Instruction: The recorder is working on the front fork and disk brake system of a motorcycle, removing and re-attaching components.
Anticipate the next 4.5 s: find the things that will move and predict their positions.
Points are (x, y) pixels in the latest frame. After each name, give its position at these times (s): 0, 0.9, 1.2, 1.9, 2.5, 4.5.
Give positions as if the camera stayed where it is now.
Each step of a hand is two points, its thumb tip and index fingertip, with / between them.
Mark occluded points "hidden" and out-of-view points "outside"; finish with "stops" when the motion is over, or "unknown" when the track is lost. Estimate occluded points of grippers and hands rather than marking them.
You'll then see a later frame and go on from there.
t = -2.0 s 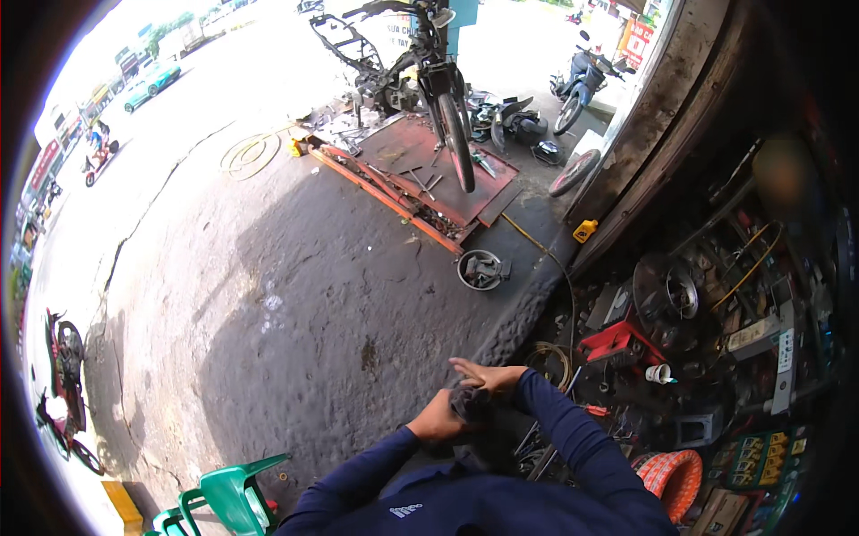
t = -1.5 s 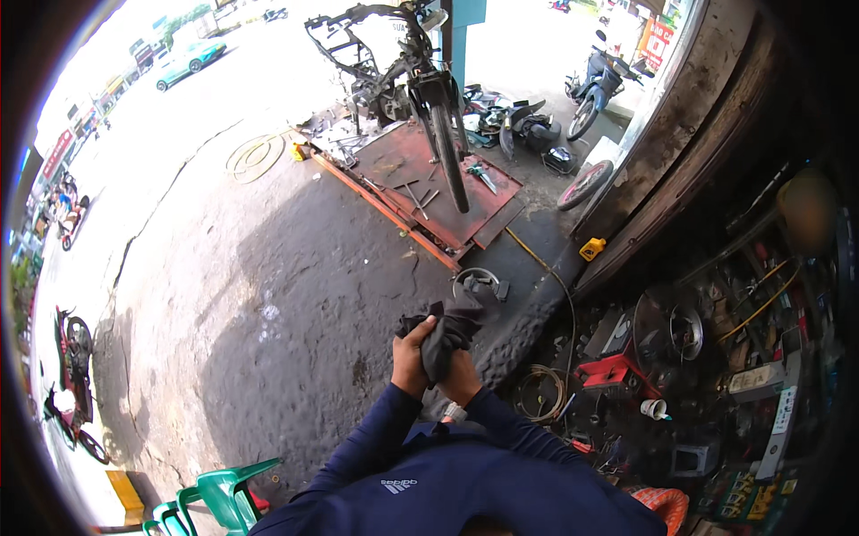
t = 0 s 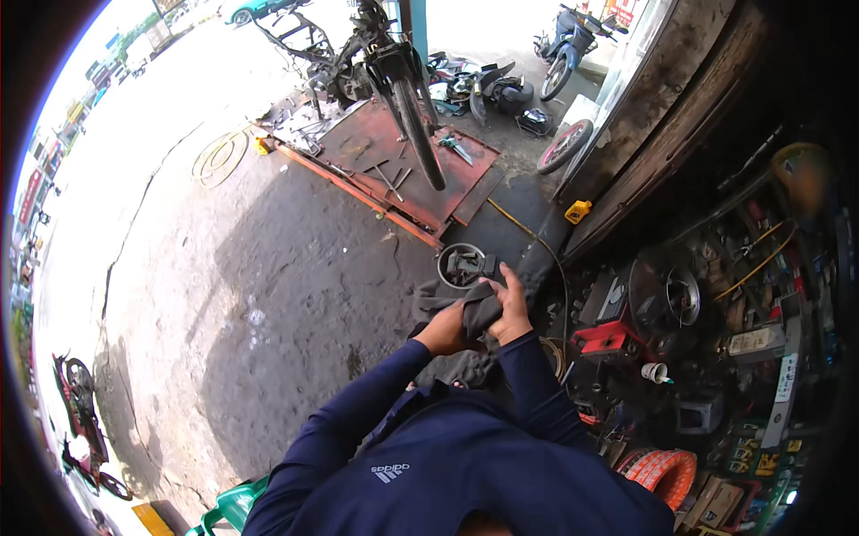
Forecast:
dark grey rag: (466, 308) (503, 330) (548, 405) hidden hidden hidden
left hand: (484, 333)/(482, 297) (481, 360)/(482, 351) (322, 391)/(316, 379) (468, 285)/(463, 285) (495, 201)/(491, 207) (448, 117)/(450, 119)
right hand: (507, 265)/(481, 276) (554, 339)/(535, 341) (552, 458)/(562, 448) (575, 391)/(578, 394) (598, 193)/(599, 197) (381, 195)/(375, 201)

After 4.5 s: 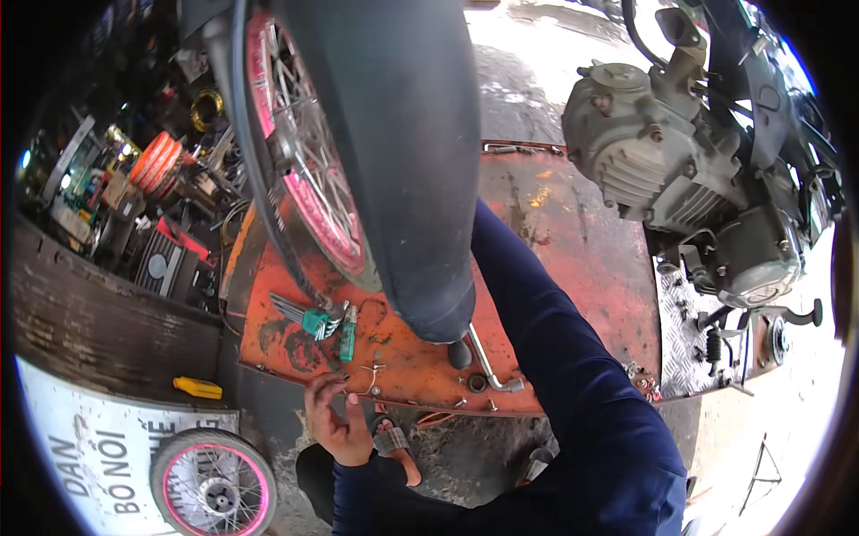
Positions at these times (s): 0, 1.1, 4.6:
motorcycle front fork with pink-rimmed wheel: (315, 154) (346, 118) hidden
T-handle socket wrench: hidden (586, 298) (599, 250)
left hand: (353, 393)/(342, 384) (287, 102)/(285, 98) unknown
right hand: (435, 171)/(437, 159) (566, 305)/(557, 332) (556, 251)/(544, 282)

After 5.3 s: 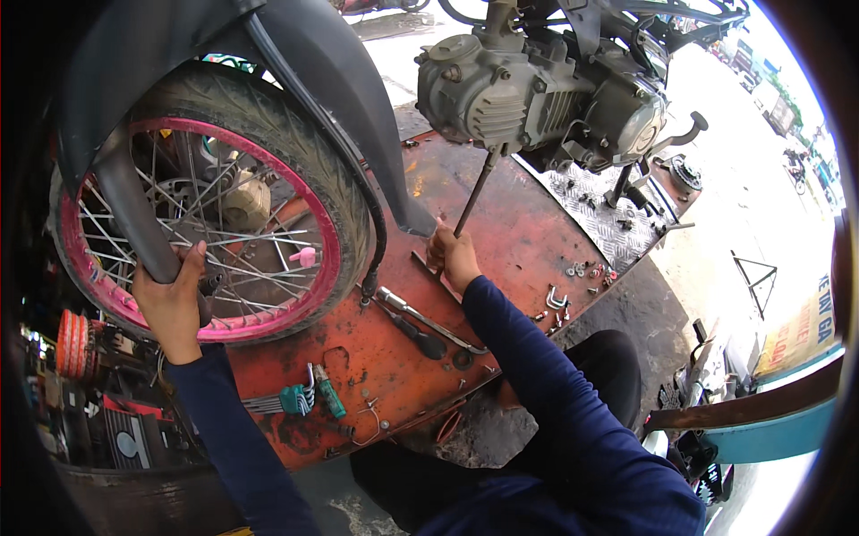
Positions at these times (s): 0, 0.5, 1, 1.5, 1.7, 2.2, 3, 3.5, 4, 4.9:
motorcycle front fork with pink-rimmed wheel: (201, 221) (204, 230) (200, 228) (213, 249) (206, 257) (203, 238) (205, 221) (206, 226) (209, 220) (208, 220)
T-handle socket wrench: (468, 212) (463, 221) (476, 209) (472, 213) (475, 221) (494, 212) (509, 204) (486, 214) (485, 213) (504, 205)
left hand: (195, 241)/(181, 251) (180, 248)/(174, 262) (146, 264)/(165, 265) (168, 282)/(193, 282) (170, 302)/(193, 299) (176, 299)/(175, 295) (173, 292)/(182, 281) (164, 306)/(167, 286) (165, 299)/(165, 284) (158, 298)/(157, 283)
right hand: (439, 219)/(445, 245) (442, 225)/(437, 252) (451, 213)/(443, 238) (445, 216)/(440, 245) (447, 222)/(442, 251) (460, 219)/(455, 242) (468, 224)/(458, 242) (462, 218)/(446, 247) (461, 220)/(448, 247) (474, 210)/(473, 234)

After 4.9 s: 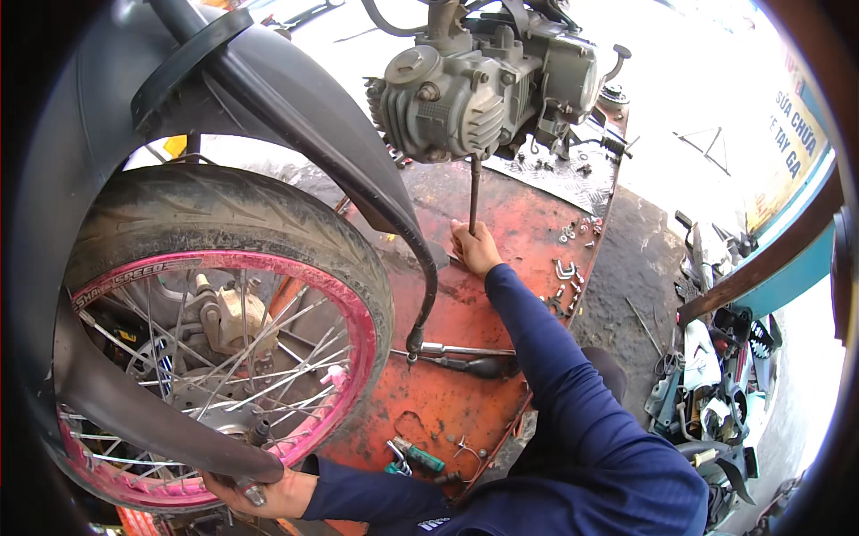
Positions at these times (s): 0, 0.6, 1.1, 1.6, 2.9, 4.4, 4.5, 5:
T-handle socket wrench: (474, 204) (477, 201) (477, 200) (474, 202) (482, 277) stops
left hand: (211, 473)/(198, 458) (214, 476)/(198, 460) (210, 476)/(198, 465) (199, 480)/(184, 468) (191, 475)/(191, 441) (200, 442)/(201, 425) (201, 437)/(201, 422) (232, 416)/(210, 401)
right hand: (452, 223)/(462, 246) (454, 222)/(467, 243) (453, 228)/(469, 248) (479, 224)/(489, 234) (571, 26)/(561, 24) (199, 382)/(192, 344) (192, 391)/(199, 351) (528, 245)/(530, 238)

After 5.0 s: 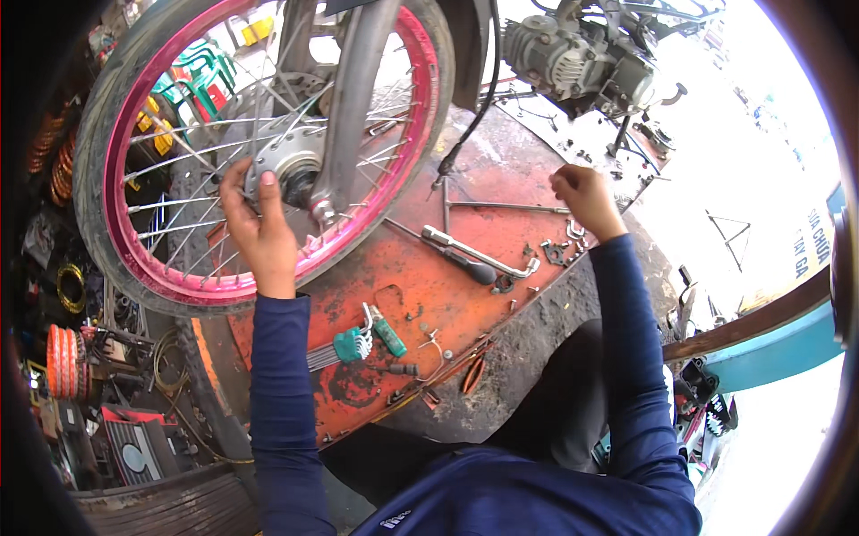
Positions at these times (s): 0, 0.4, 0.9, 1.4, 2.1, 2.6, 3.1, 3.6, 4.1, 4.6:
motorcycle front fork with pink-rimmed wheel: (268, 154) (254, 146) (256, 148) (256, 148) (256, 148) (272, 139) (280, 138) (246, 142) (191, 157) (196, 157)
T-handle socket wrench: (503, 205) (484, 204) (628, 259) (580, 339) (591, 333) stops
left hand: (269, 172)/(251, 161) (222, 182)/(210, 175) (317, 314)/(298, 306) (441, 339)/(427, 328) (302, 189)/(242, 184) (154, 239)/(148, 240) (148, 235)/(141, 231) (113, 270)/(119, 262) (82, 297)/(85, 285) (79, 299)/(81, 290)
right hand: (555, 181)/(557, 181) (523, 201)/(523, 194) (636, 284)/(639, 279) (581, 365)/(584, 367) (572, 144)/(571, 139) (301, 148)/(325, 137) (314, 152)/(334, 139) (384, 208)/(398, 168) (646, 131)/(651, 126) (610, 114)/(616, 107)

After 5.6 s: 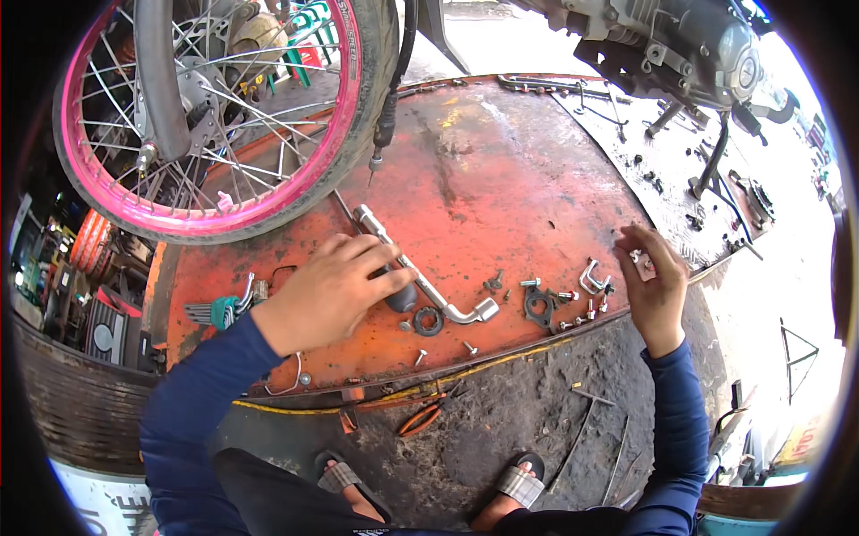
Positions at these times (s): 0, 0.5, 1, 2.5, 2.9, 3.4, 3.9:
T-handle socket wrench: hidden (334, 153) hidden (718, 275) (724, 257) (702, 250) (733, 259)
left hand: (362, 304)/(397, 278) (410, 373)/(386, 321) (399, 361)/(370, 314) (720, 192)/(723, 195) (725, 160)/(725, 165) (721, 150)/(724, 156) (829, 260)/(818, 235)
right hand: (621, 253)/(627, 233) (409, 124)/(410, 122) (423, 114)/(416, 98) (778, 347)/(760, 338) (788, 319)/(776, 319) (796, 314)/(788, 311) (787, 294)/(770, 293)

